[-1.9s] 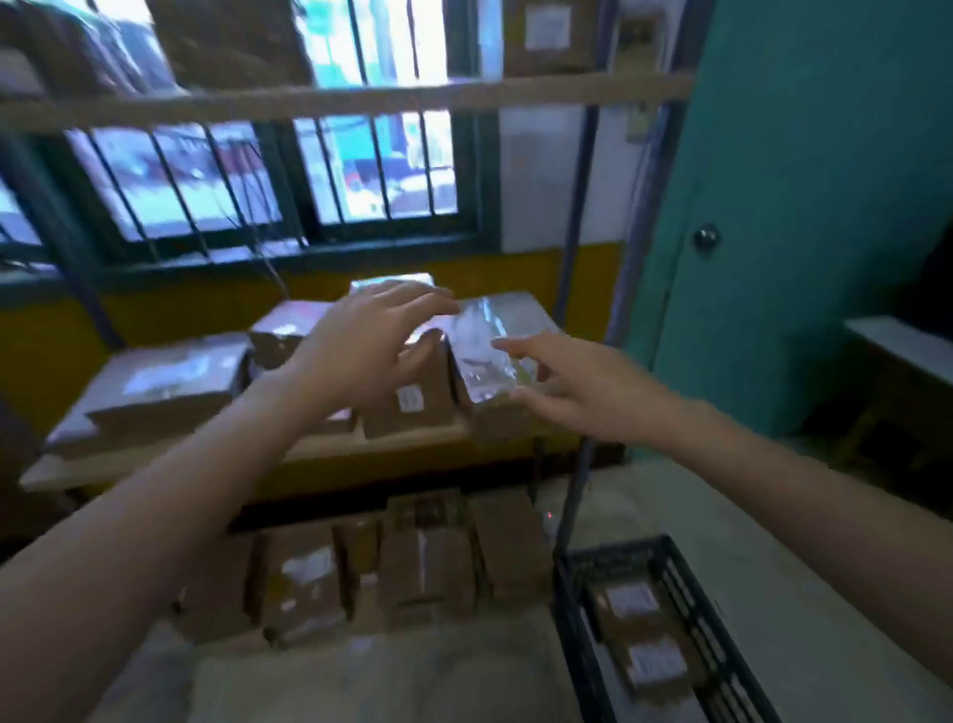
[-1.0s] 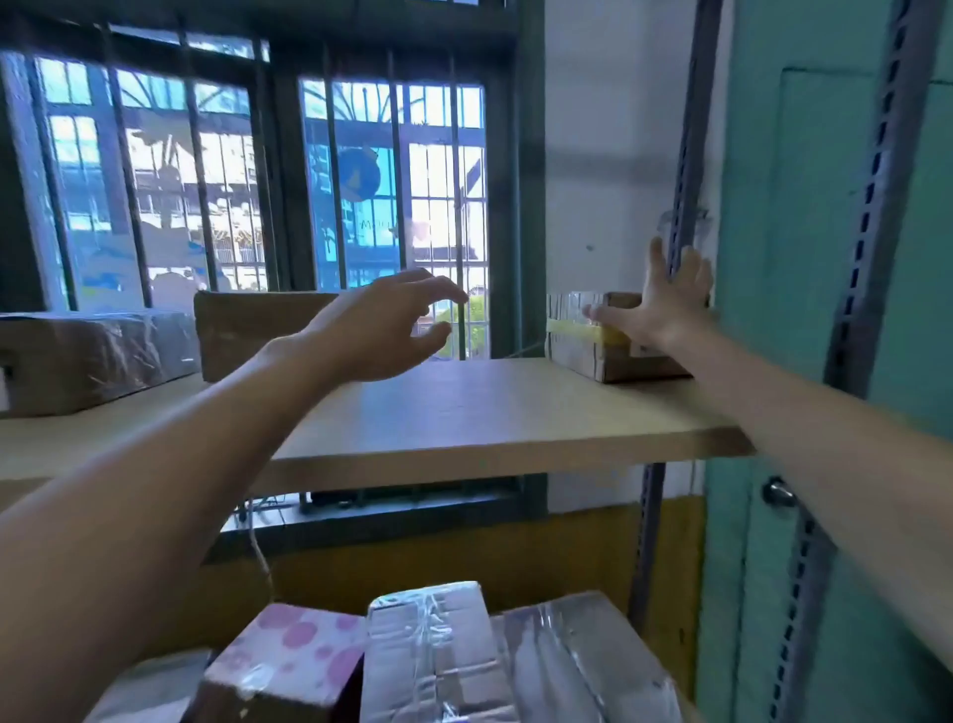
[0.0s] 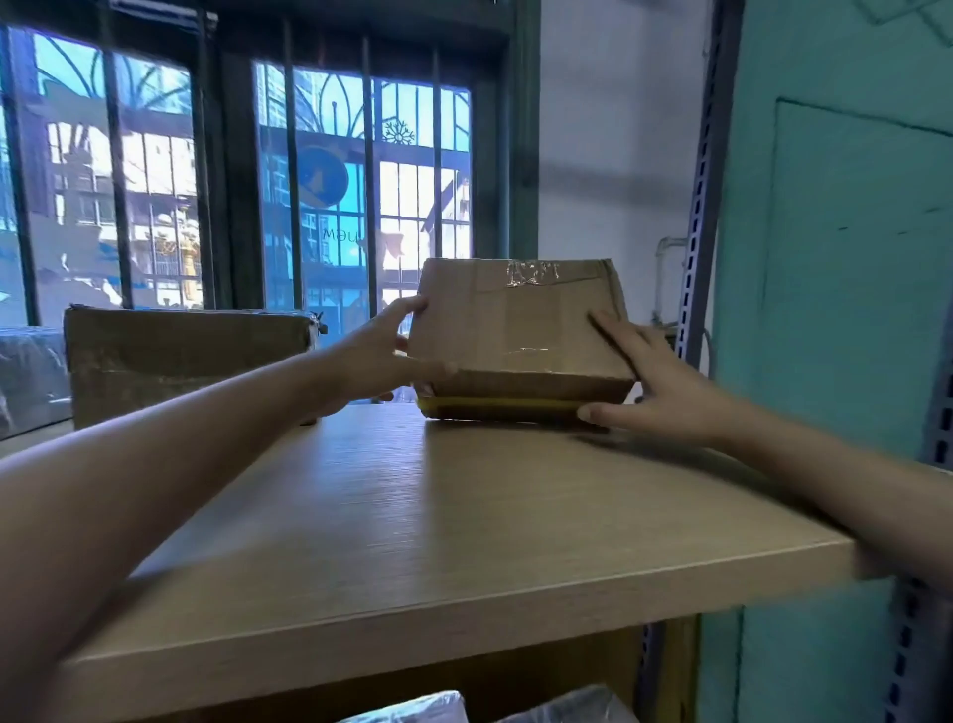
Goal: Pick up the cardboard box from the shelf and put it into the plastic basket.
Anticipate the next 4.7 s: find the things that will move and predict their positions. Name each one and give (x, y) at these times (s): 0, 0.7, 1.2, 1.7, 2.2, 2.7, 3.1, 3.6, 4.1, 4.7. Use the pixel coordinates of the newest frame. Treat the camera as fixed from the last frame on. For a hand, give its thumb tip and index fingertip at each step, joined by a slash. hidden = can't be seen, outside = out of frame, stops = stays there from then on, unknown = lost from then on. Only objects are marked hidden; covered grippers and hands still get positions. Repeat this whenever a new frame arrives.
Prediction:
small cardboard box with yellow tape: (521, 338) (524, 355) (538, 370) (822, 271) hidden hidden hidden outside outside hidden
left hand: (453, 364)/(431, 297) (401, 256)/(419, 249) (449, 299)/(460, 304) (616, 220)/(569, 126) unknown
right hand: (576, 409)/(587, 309) (627, 309)/(629, 259) (596, 360)/(613, 323) outside unknown

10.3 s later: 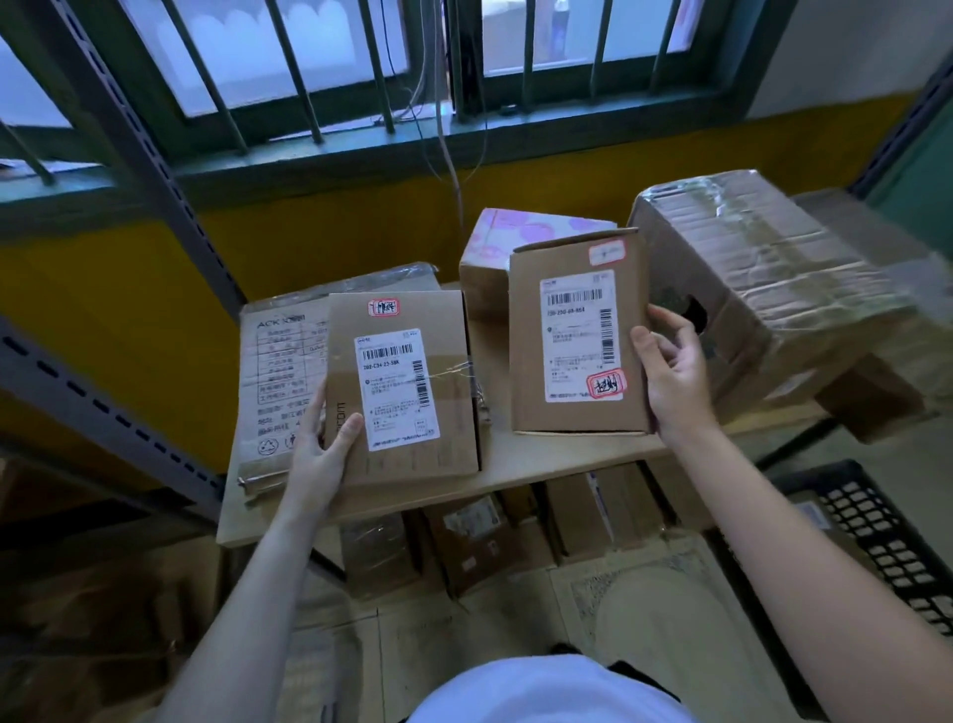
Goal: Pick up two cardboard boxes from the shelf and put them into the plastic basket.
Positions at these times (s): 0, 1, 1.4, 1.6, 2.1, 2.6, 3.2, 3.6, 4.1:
flat Wacom tablet box: (402, 388) (663, 554) (908, 650) (947, 621) (894, 535) (838, 549) (826, 546) (826, 539) (825, 537)
small flat cardboard box with two red-edged stickers: (581, 334) (821, 697) outside outside outside (897, 641) stops
left hand: (364, 412)/(330, 366) (600, 563)/(589, 502) (848, 639)/(827, 588) (897, 601)/(866, 561) (873, 517)/(852, 496) (821, 540)/(801, 523) (817, 565)/(789, 547) (817, 556)/(796, 537) (921, 592)/(911, 584)
right hand: (635, 328)/(647, 310) outside outside outside outside (898, 645)/(928, 668) (848, 608)/(863, 597) (848, 618)/(855, 605) outside

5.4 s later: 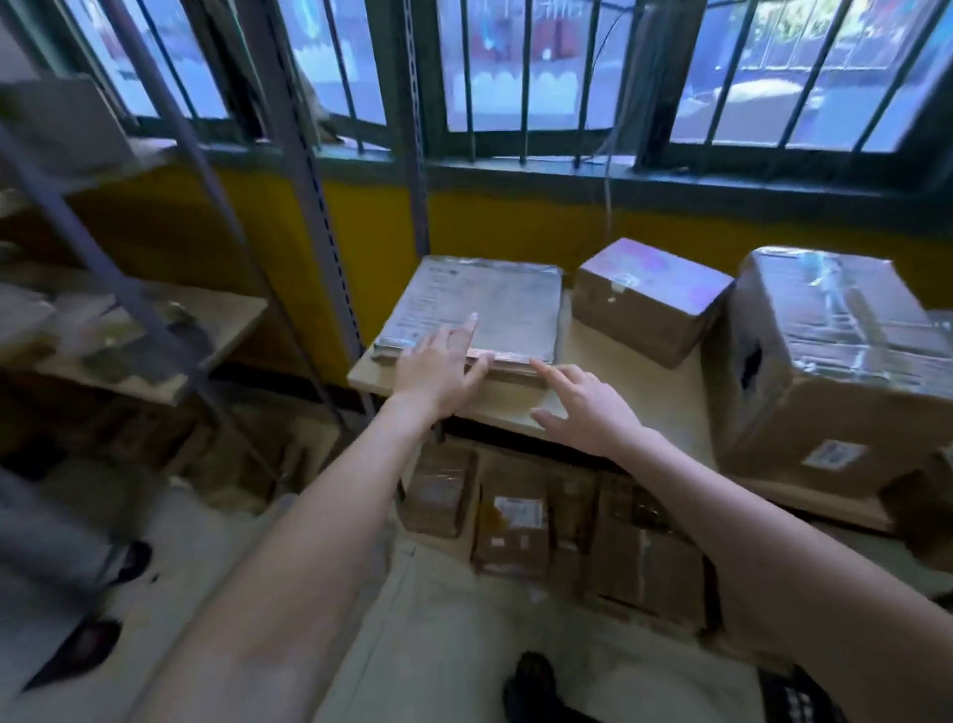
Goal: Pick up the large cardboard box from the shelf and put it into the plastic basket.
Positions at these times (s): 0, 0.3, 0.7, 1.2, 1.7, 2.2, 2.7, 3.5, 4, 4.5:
large square ACK scale box: (474, 313) (474, 313) (473, 300) (472, 291) (459, 183) (473, 297) (484, 313) (511, 407) (622, 625) outside
left hand: (486, 353)/(470, 311) (465, 337)/(450, 309) (436, 326)/(425, 301) (424, 309)/(414, 285) (443, 179)/(454, 158) (457, 301)/(433, 272) (431, 329)/(410, 294) (441, 322)/(448, 305) (519, 508)/(519, 489) outside/(794, 702)
right hand: (531, 408)/(532, 354) (524, 369)/(535, 332) (522, 364)/(535, 349) (529, 380)/(545, 356) (451, 171)/(482, 173) (553, 295)/(550, 268) (579, 380)/(579, 354) (635, 479)/(640, 449) outside outside

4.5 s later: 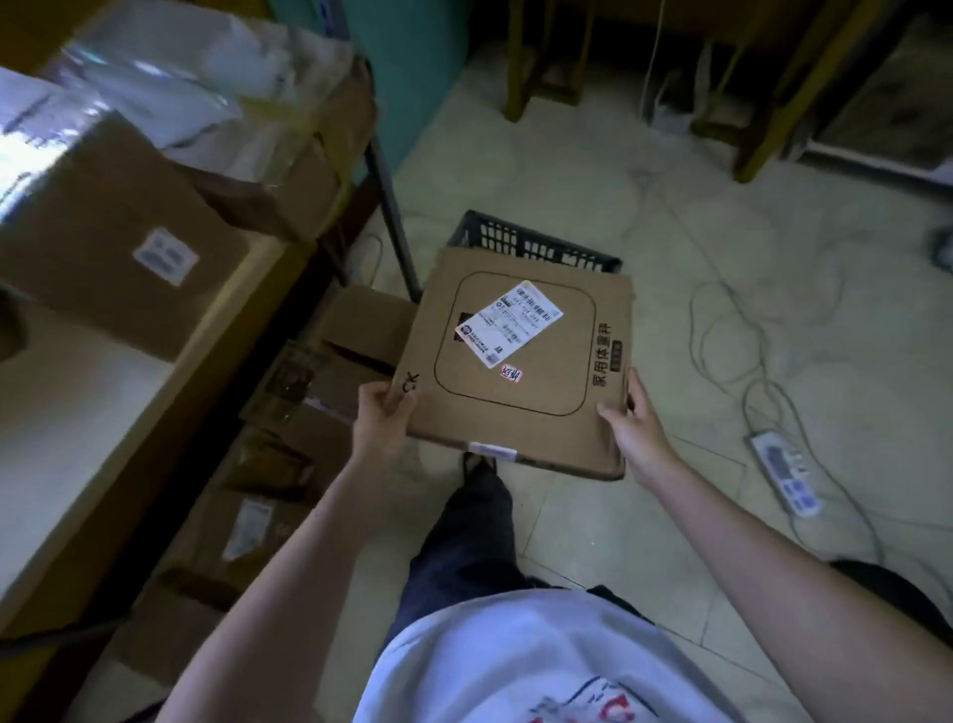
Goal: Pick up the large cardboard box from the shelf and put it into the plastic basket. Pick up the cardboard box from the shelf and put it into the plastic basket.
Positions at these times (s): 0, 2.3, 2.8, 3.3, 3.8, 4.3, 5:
large square ACK scale box: (518, 355) (497, 283) stops
tall taped cardboard box with a hole: (104, 216) (104, 216) (104, 216) (104, 216) (80, 214) (73, 225) (79, 234)
left hand: (414, 390)/(395, 385) (555, 164)/(543, 160) (294, 137)/(273, 125) outside outside outside outside
right hand: (595, 404)/(624, 369) (581, 189)/(569, 173) (387, 143)/(337, 104) (61, 264)/outside outside/(2, 103) outside/(2, 129) outside

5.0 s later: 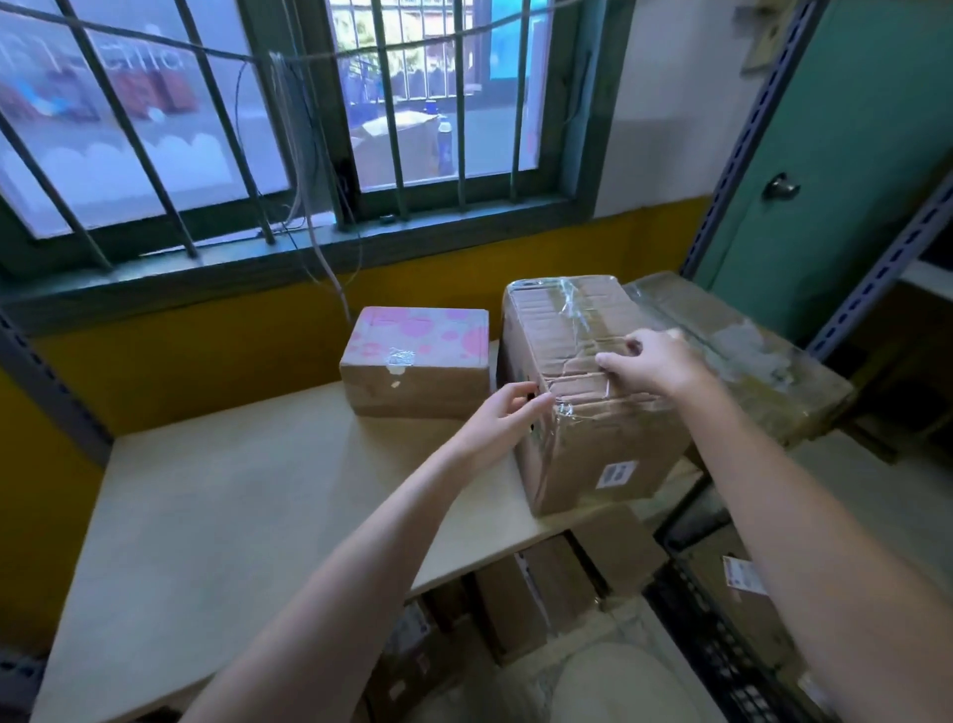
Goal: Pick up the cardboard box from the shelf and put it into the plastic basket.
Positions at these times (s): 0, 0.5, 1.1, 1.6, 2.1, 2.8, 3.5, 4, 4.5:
tall taped cardboard box with a hole: (588, 391) (630, 280) (588, 365) (608, 444) (722, 611) outside (842, 651) (866, 666) (859, 681)
left hand: (551, 401)/(538, 390) (537, 241)/(570, 234) (502, 262)/(535, 317) (569, 392)/(574, 360) (701, 615)/(652, 520) outside/(945, 614) (817, 623)/(809, 606) (852, 637)/(843, 621) (839, 645)/(833, 627)
right hand: (596, 356)/(624, 340) (806, 211)/(766, 202) (633, 294)/(627, 293) (665, 425)/(664, 408) (798, 618)/(839, 565) outside (875, 665)/(922, 660) (901, 703)/(944, 683) (891, 715)/(924, 696)

